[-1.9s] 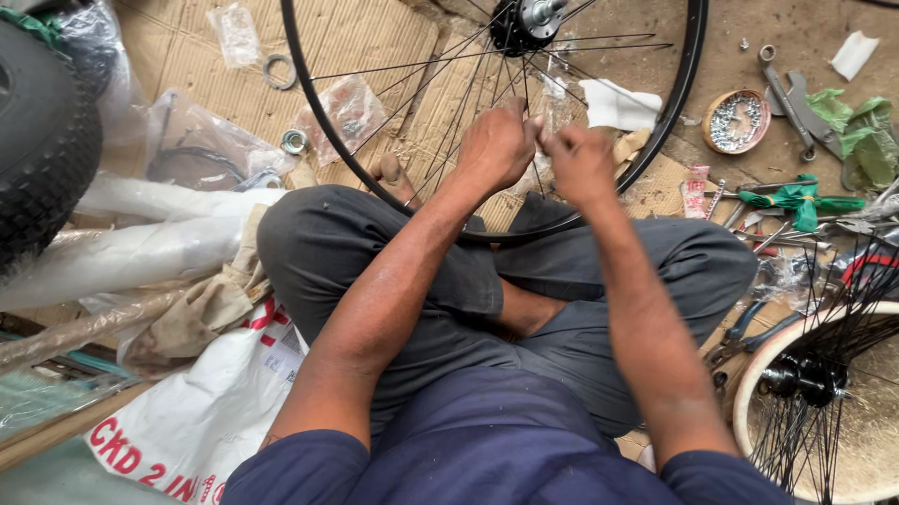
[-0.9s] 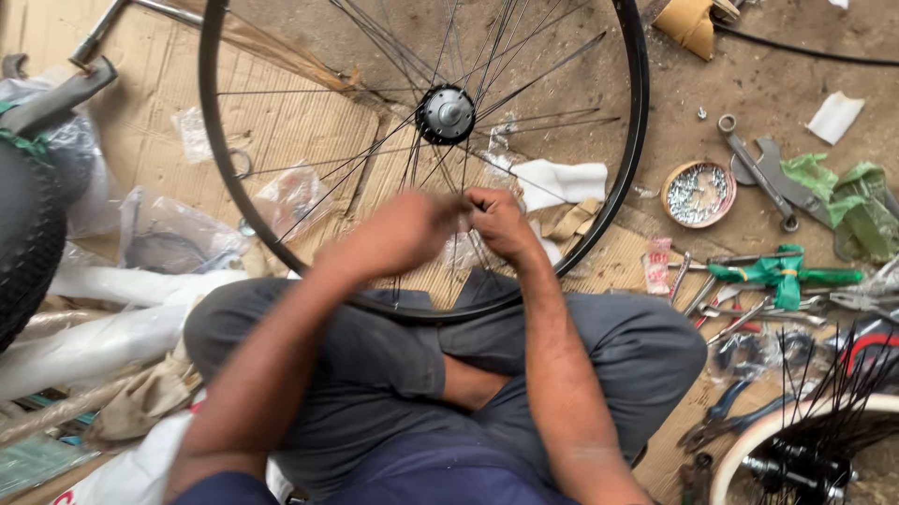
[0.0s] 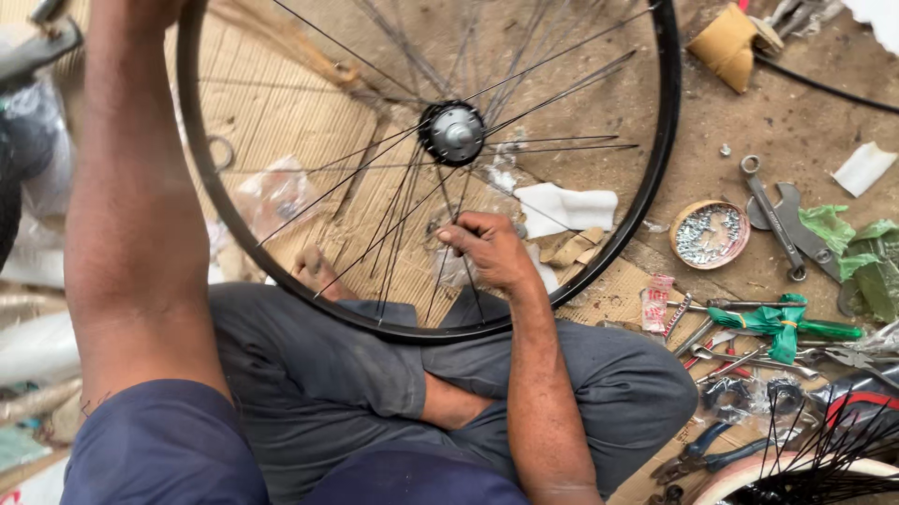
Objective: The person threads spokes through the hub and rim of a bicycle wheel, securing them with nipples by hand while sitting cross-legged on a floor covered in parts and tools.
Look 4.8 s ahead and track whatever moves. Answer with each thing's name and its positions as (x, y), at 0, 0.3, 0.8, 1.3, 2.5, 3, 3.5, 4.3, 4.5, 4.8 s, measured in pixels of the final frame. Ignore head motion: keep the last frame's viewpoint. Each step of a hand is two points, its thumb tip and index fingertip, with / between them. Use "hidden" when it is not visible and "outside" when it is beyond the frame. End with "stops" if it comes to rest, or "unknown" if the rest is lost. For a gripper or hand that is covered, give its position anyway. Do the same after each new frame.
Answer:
black spoked bicycle wheel: (449, 133) (476, 132) (448, 155) (425, 223) stops
left hand: (272, 8)/outside (284, 74)/(277, 58) (459, 292)/(445, 281) (472, 287)/(462, 285) (496, 275)/(483, 273) (504, 272)/(491, 271) stops
right hand: (441, 231)/(453, 245) (460, 229)/(477, 246) (450, 217)/(486, 235) (590, 240)/(597, 230) (499, 326)/(503, 317) (504, 320)/(509, 315) (495, 312)/(506, 315) (495, 306)/(505, 314) (495, 307)/(506, 314) (496, 306)/(517, 307)

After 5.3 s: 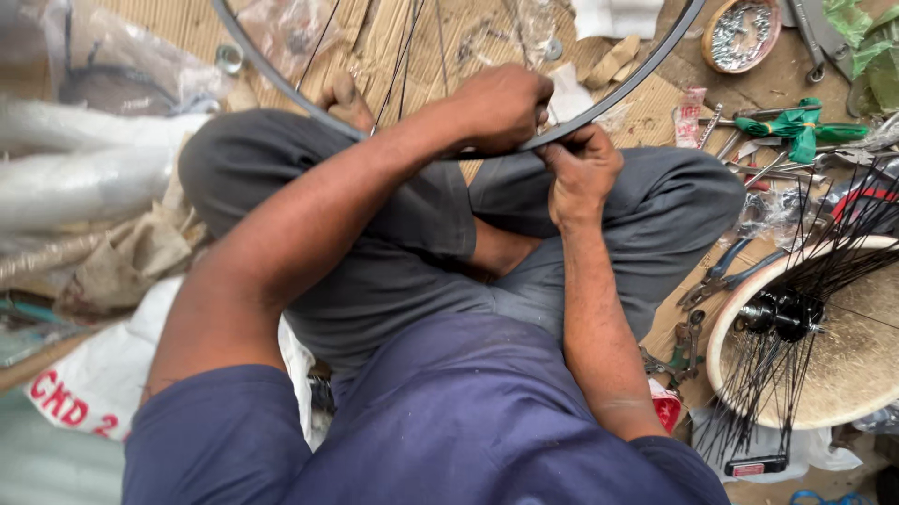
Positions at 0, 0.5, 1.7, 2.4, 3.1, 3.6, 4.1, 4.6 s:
black spoked bicycle wheel: (461, 31) (450, 26) (450, 18) (456, 7) (453, 3) (435, 0) (426, 14) (439, 29)
left hand: (543, 113)/(537, 105) (551, 124)/(536, 116) (561, 113)/(519, 131) (560, 112)/(528, 123) (535, 121)/(525, 119) (465, 122)/(448, 117) (514, 77)/(503, 80) (536, 113)/(521, 101)
right hand: (541, 139)/(558, 137) (541, 143)/(556, 140) (548, 140)/(561, 136) (545, 142)/(560, 137) (543, 145)/(558, 141) (628, 135)/(638, 119) (639, 134)/(634, 125) (552, 153)/(557, 142)

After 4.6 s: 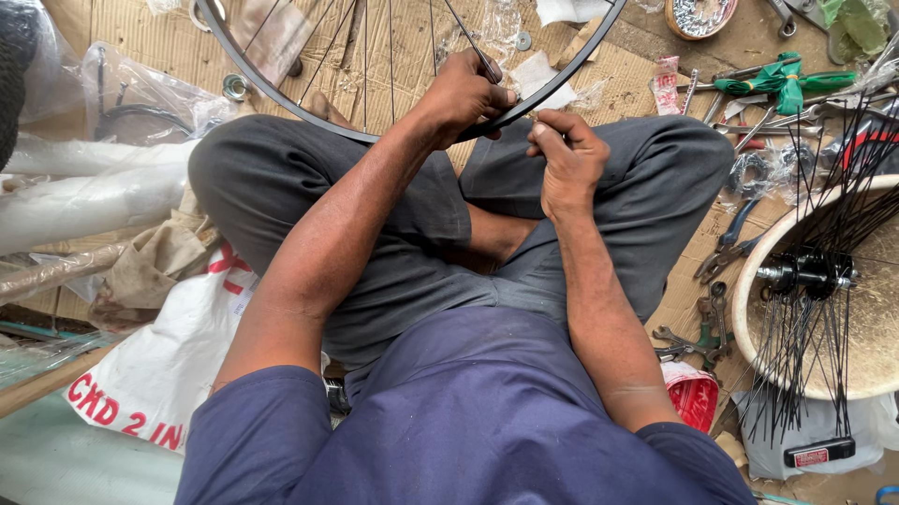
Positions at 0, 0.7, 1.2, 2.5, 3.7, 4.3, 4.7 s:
black spoked bicycle wheel: (412, 28) (413, 9) (406, 4) outside (415, 9) stops
left hand: (514, 90)/(499, 83) (514, 93)/(500, 82) (509, 85)/(496, 74) (520, 85)/(500, 99) (517, 93)/(509, 96) (522, 89)/(498, 104) (521, 92)/(494, 108)
right hand: (537, 128)/(540, 116) (516, 116)/(529, 121) stops

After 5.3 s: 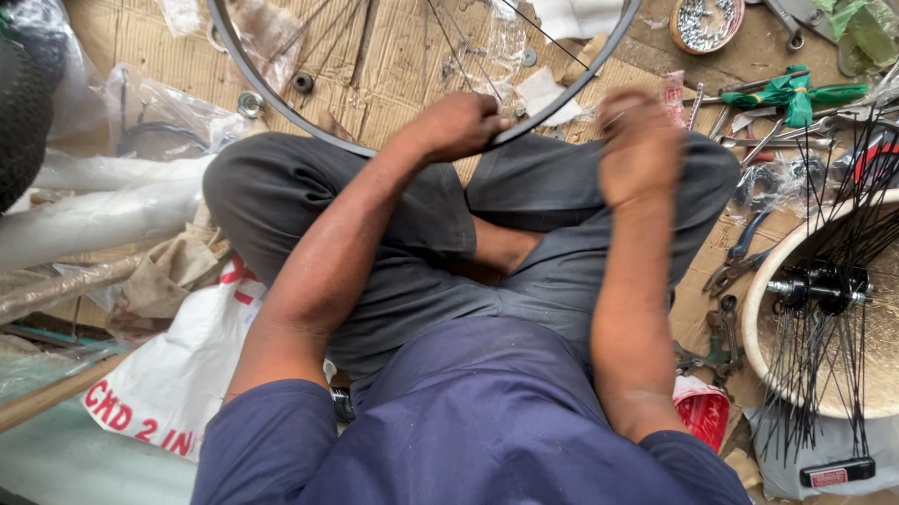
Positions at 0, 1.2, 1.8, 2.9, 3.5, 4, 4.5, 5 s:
black spoked bicycle wheel: (424, 31) outside (444, 4) (423, 37) (425, 40) (425, 39) (426, 26) (419, 14)
left hand: (512, 118)/(493, 129) outside (520, 49)/(526, 66) (535, 88)/(521, 91) (532, 87)/(520, 94) (528, 93)/(510, 94) (545, 104)/(522, 112) (539, 104)/(527, 109)
right hand: (630, 95)/(622, 88) (657, 41)/(646, 50) (637, 57)/(635, 44) (532, 129)/(545, 132) (528, 126)/(547, 125) (526, 131)/(541, 129) (533, 131)/(547, 126) (536, 126)/(546, 123)

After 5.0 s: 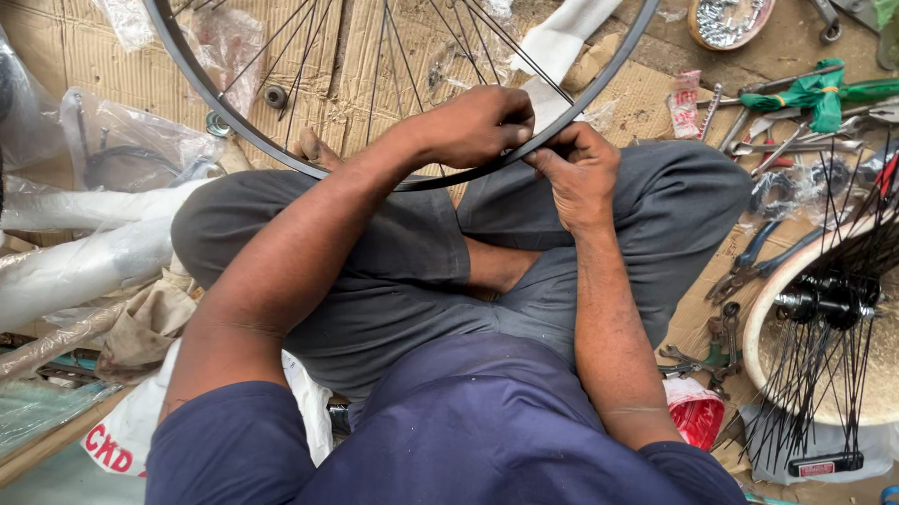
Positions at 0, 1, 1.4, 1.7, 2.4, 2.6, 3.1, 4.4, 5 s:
black spoked bicycle wheel: (403, 36) (399, 39) (399, 33) (407, 32) (406, 15) (415, 16) (431, 22) (404, 52) (413, 63)
left hand: (536, 129)/(524, 131) (538, 124)/(525, 125) (542, 124)/(527, 125) (537, 122)/(528, 119) (487, 135)/(473, 145) (498, 138)/(472, 140) (506, 155)/(483, 162) (497, 117)/(486, 114) (510, 113)/(500, 111)
right hand: (533, 151)/(545, 147) (532, 151)/(543, 148) (530, 151)/(542, 147) (535, 155)/(542, 147) (708, 30)/(718, 2) (711, 20)/(704, 2) (730, 29)/(724, 7) (527, 169)/(528, 158) (510, 150)/(521, 149)

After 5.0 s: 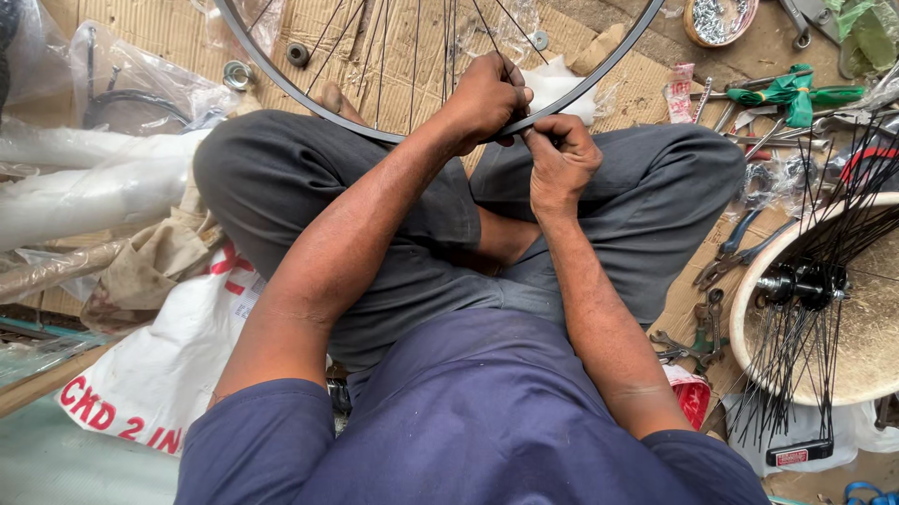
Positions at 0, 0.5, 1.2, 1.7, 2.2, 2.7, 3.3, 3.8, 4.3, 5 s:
black spoked bicycle wheel: (438, 28) (441, 23) outside outside outside outside outside outside outside outside
left hand: (530, 89)/(519, 87) (530, 102)/(507, 90) (543, 106)/(519, 112) (534, 110)/(521, 114) (543, 106)/(519, 115) (539, 101)/(523, 106) (547, 93)/(523, 106) (496, 93)/(488, 89) (503, 18)/(496, 10) outside
right hand: (526, 127)/(538, 126) (526, 128)/(542, 131) (535, 132)/(548, 129) (531, 134)/(542, 131) (535, 133)/(547, 130) (539, 127)/(549, 124) (538, 128)/(550, 123) (578, 60)/(587, 59) unknown

